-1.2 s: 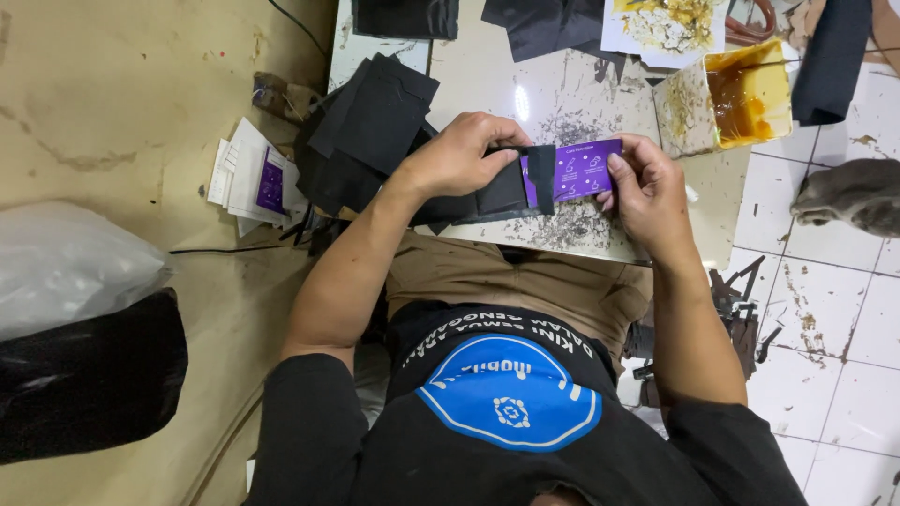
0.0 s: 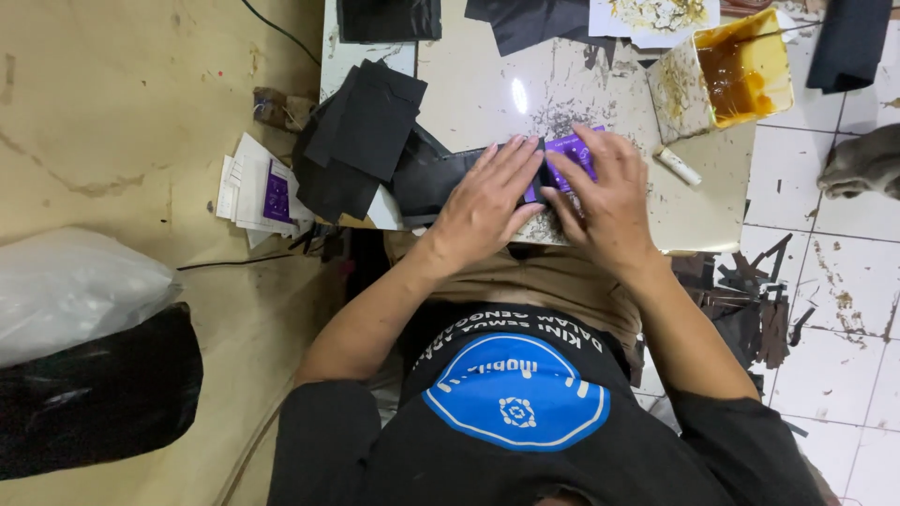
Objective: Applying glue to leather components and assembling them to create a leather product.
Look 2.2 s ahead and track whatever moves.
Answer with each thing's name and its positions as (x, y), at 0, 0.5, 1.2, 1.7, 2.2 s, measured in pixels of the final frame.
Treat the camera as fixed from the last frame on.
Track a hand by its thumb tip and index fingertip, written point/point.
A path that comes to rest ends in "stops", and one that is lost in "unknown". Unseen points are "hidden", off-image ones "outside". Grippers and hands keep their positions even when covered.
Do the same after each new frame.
left hand: (543, 208)/(545, 155) (563, 255)/(575, 231) (584, 445)/(664, 310) (568, 449)/(695, 360) (544, 206)/(527, 135)
right hand: (548, 185)/(553, 150) (534, 251)/(528, 183) (574, 380)/(527, 276) (634, 397)/(557, 304) (683, 178)/(691, 164)

